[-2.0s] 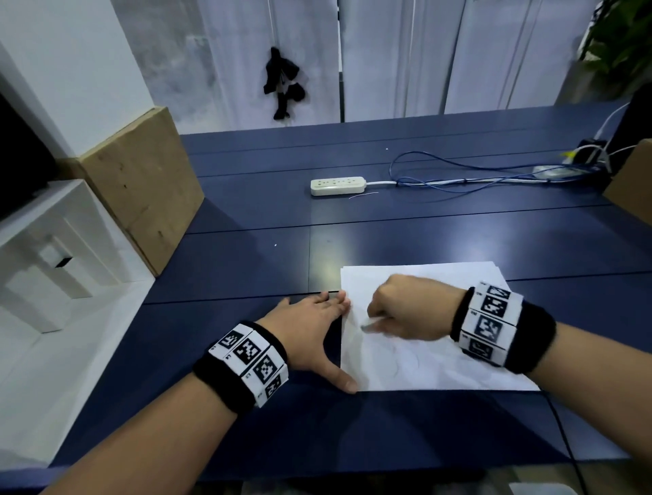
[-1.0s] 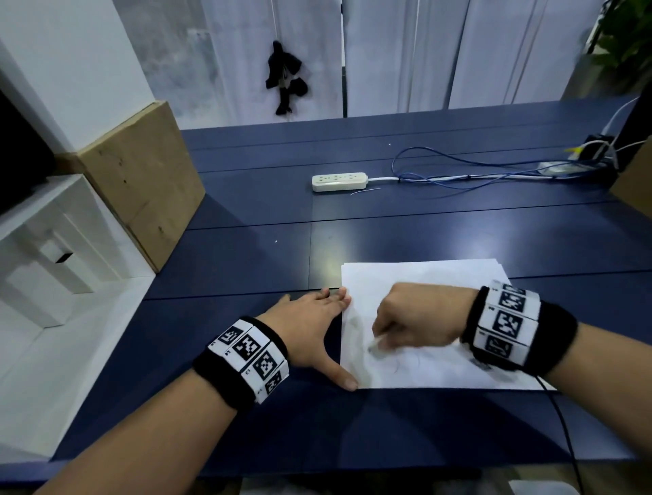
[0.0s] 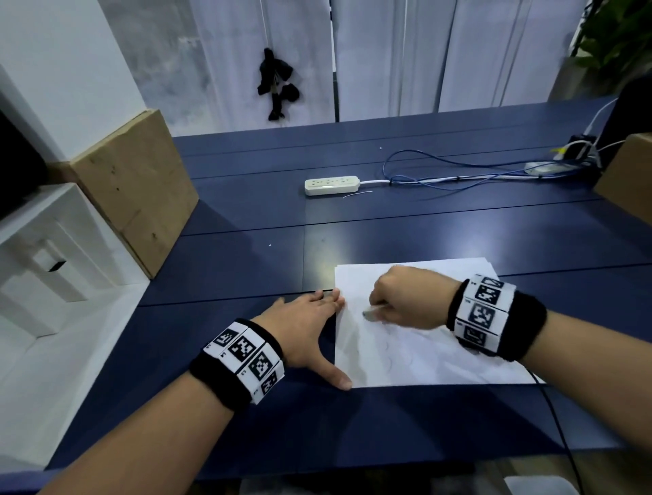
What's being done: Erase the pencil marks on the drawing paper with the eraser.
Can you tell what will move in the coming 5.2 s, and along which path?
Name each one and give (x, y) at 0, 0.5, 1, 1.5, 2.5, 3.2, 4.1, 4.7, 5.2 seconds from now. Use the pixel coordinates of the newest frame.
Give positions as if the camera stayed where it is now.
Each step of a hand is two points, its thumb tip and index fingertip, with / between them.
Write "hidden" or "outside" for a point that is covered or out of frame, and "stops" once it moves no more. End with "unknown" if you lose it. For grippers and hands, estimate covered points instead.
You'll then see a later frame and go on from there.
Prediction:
small white eraser: (371, 312) (374, 350) (384, 362) (375, 336) (377, 326) (378, 334) (377, 310) (387, 359) (391, 351)
right hand: (366, 311)/(393, 312) (370, 351)/(393, 344) (378, 364)/(401, 352) (371, 339)/(393, 330) (372, 328)/(396, 322) (374, 340)/(396, 331) (372, 314)/(397, 310) (381, 356)/(407, 344) (386, 355)/(400, 343)

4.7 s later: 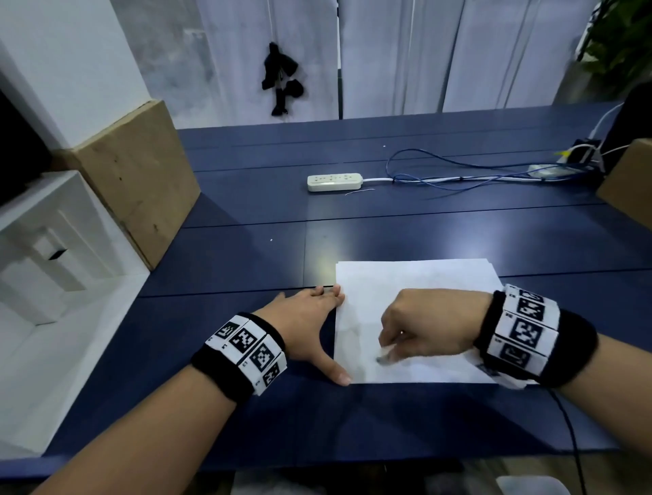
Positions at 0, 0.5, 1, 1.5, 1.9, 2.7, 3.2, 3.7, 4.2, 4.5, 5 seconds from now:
small white eraser: (385, 355) (389, 347) (387, 313) (392, 304) (389, 309) (392, 339) (388, 372) (391, 346) (395, 317) (394, 348) (388, 315)
right hand: (380, 352)/(405, 341) (385, 351)/(399, 339) (383, 319)/(400, 313) (388, 306)/(409, 306) (386, 311)/(408, 313) (391, 342)/(411, 339) (386, 372)/(409, 364) (388, 351)/(410, 343) (390, 324)/(413, 321) (388, 350)/(405, 342) (384, 322)/(404, 317)

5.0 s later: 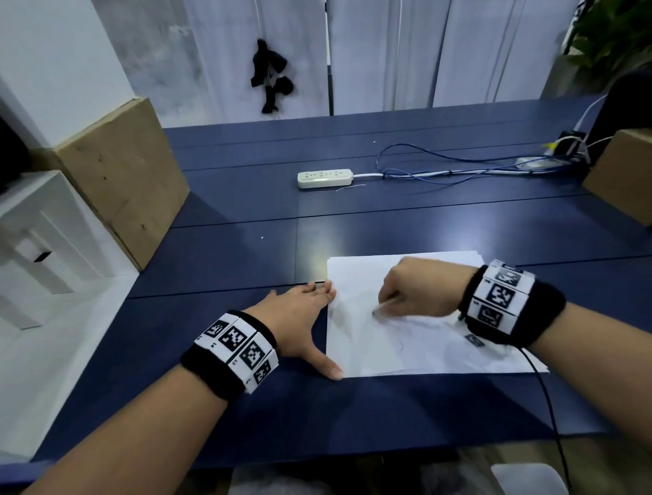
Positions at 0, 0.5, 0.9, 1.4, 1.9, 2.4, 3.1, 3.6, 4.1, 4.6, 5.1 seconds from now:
small white eraser: (380, 309) (384, 296) (390, 301) (389, 305) (383, 304) (389, 303) (385, 304) (387, 313) (390, 343) (397, 352) (393, 325)
left hand: (339, 379)/(333, 285) (339, 380)/(333, 285) (340, 380)/(334, 284) (365, 313)/(362, 292) (360, 324)/(362, 303) (333, 355)/(355, 302) (337, 354)/(350, 298) (334, 358)/(347, 304) stops
right hand: (376, 316)/(395, 311) (378, 298)/(407, 298) (383, 304)/(410, 305) (388, 303)/(406, 309) (379, 305)/(392, 305) (387, 310)/(403, 305) (381, 312)/(400, 307) (383, 316)/(399, 315) (387, 349)/(395, 341) (394, 360)/(399, 351) (392, 328)/(401, 321)

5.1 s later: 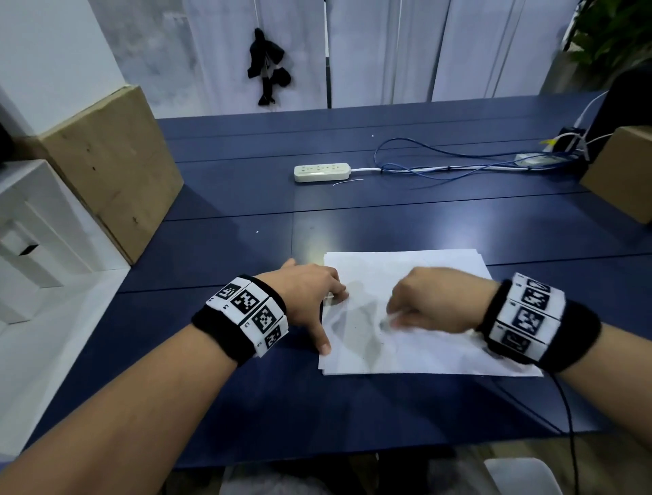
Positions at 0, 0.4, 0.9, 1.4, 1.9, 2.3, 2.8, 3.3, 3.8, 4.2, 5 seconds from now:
small white eraser: (388, 322) (387, 326) (387, 301) (389, 310) (394, 338) (398, 334) (396, 316) (397, 297) (402, 346) (401, 351) (399, 351)
right hand: (387, 325)/(397, 318) (385, 331)/(395, 323) (385, 308)/(406, 303) (384, 316)/(401, 312) (391, 346)/(394, 338) (395, 340)/(401, 334) (396, 318)/(411, 313) (390, 302)/(416, 301) (403, 348)/(416, 344) (401, 352)/(423, 350) (398, 347)/(414, 344)

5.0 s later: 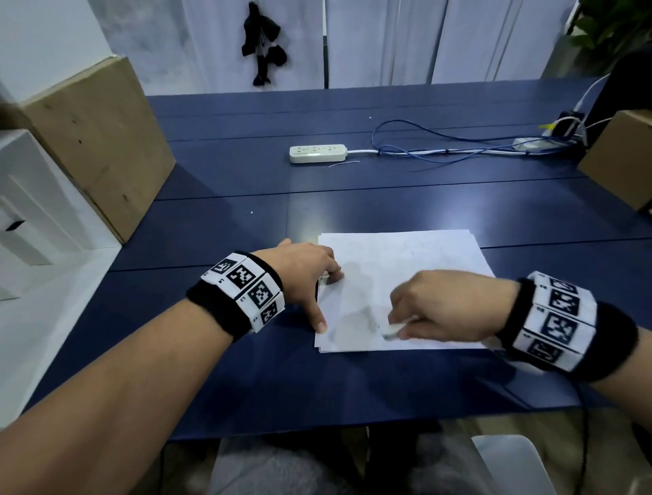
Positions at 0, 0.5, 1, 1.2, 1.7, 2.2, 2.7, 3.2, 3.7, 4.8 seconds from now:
small white eraser: (393, 329) (393, 326) (390, 303) (391, 297) (399, 328) (441, 247) (404, 233) (408, 231) (411, 245) (409, 236)
left hand: (325, 332)/(334, 281) (327, 333)/(337, 281) (326, 332)/(336, 281) (326, 331)/(337, 279) (328, 332)/(337, 281) (354, 290)/(361, 241) (387, 273)/(371, 250) (371, 284)/(372, 244) (364, 288)/(368, 241) (362, 288)/(371, 245)
right hand: (393, 324)/(408, 322) (389, 331)/(398, 325) (390, 305)/(403, 300) (394, 299)/(409, 296) (402, 326)/(415, 322) (431, 248)/(441, 255) (404, 234)/(404, 234) (409, 232)/(414, 237) (414, 246)/(414, 249) (406, 237)/(414, 240)

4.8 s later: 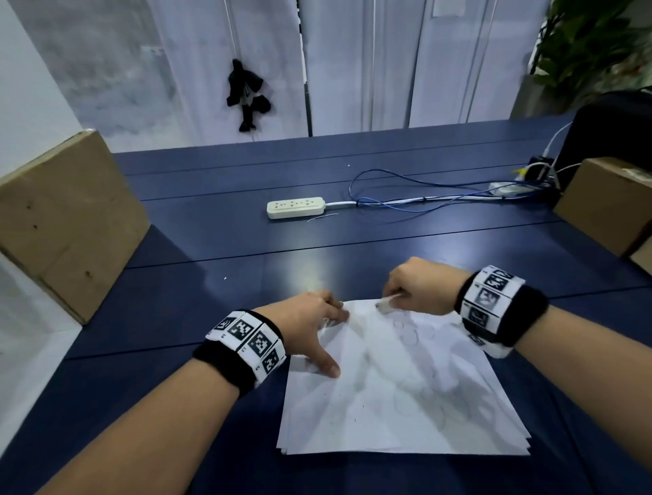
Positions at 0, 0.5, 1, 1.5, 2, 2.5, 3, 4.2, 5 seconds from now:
small white eraser: (387, 302) (389, 319) (396, 349) (388, 326) (389, 300) (395, 315) (404, 345) (404, 333) (403, 331)
right hand: (384, 305)/(394, 305) (390, 320)/(391, 320) (396, 347)/(398, 346) (388, 328)/(399, 325) (385, 305)/(398, 305) (394, 317)/(403, 318) (405, 346)/(408, 345) (401, 334)/(416, 334) (401, 331)/(409, 331)

